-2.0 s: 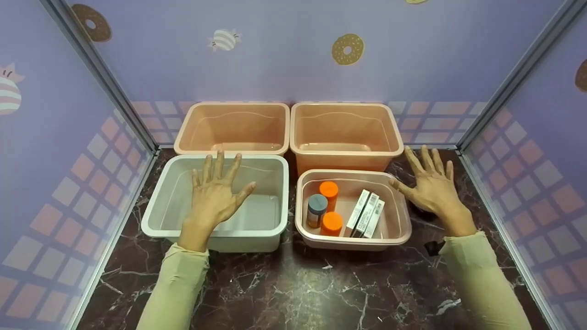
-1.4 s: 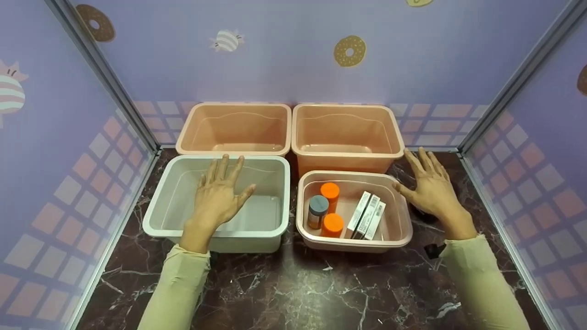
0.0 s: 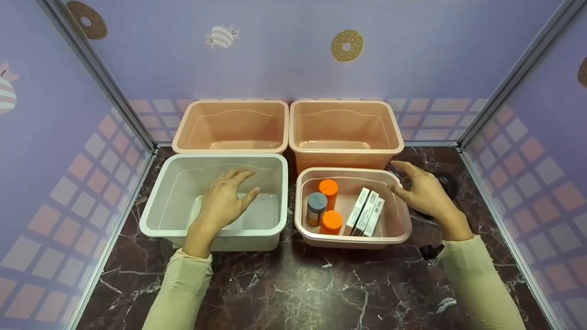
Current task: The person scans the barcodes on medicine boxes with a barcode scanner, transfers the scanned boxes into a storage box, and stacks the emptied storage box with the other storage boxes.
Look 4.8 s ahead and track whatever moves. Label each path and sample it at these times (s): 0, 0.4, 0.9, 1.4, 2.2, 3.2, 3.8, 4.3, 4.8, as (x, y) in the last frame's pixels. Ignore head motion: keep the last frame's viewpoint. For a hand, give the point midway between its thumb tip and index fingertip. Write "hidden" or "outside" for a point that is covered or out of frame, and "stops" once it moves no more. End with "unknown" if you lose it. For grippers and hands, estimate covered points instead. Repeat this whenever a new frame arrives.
left hand: (255, 176) (259, 179) (265, 184) (268, 188) (279, 197) (293, 207) (302, 213) (308, 218) (316, 227)
right hand: (387, 171) (384, 175) (379, 177) (375, 180) (370, 183) (363, 185) (358, 188) (354, 189) (352, 190)

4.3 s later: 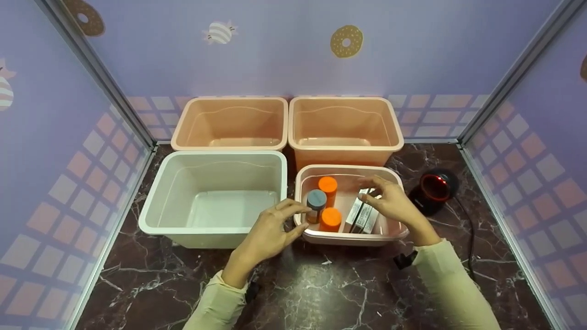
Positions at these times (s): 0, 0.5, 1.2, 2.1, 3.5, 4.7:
left hand: (307, 215) (316, 224) (323, 231) (320, 233) stops
right hand: (354, 186) (352, 188) (347, 190) (343, 193) (333, 197) (328, 216)

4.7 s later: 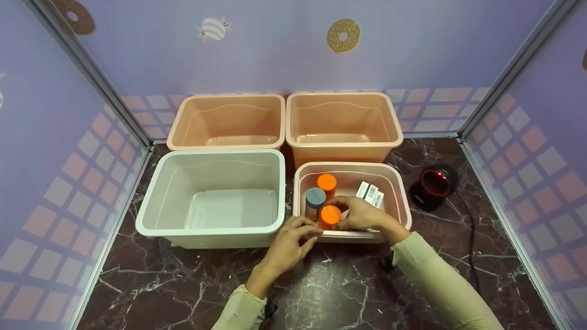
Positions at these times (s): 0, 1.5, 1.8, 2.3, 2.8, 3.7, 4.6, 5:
orange bottle: (329, 219) (329, 216) (333, 213) (339, 207) (341, 204) (346, 198) (365, 191) (380, 187)
right hand: (327, 213) (328, 211) (331, 206) (338, 197) (341, 195) (346, 189) (367, 180) (382, 176)

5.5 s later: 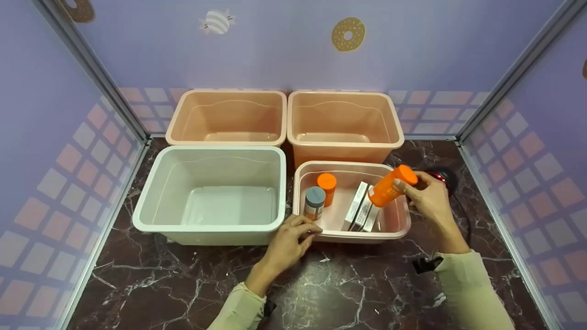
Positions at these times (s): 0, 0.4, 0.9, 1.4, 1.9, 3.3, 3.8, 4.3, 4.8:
orange bottle: (393, 186) (402, 184) (415, 183) (426, 185) (434, 191) (438, 203) (436, 206) stops
right hand: (396, 175) (407, 173) (420, 173) (432, 176) (440, 183) (445, 195) (444, 197) (441, 200) (441, 201)

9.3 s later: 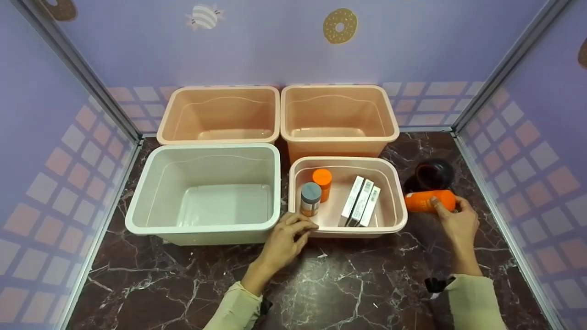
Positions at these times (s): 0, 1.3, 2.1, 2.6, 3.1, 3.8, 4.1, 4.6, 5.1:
orange bottle: (430, 201) (429, 200) (429, 199) (428, 196) (430, 188) (430, 173) (427, 169) (420, 162) (413, 151)
right hand: (439, 194) (437, 192) (439, 191) (438, 188) (439, 179) (438, 165) (434, 161) (426, 153) (420, 142)

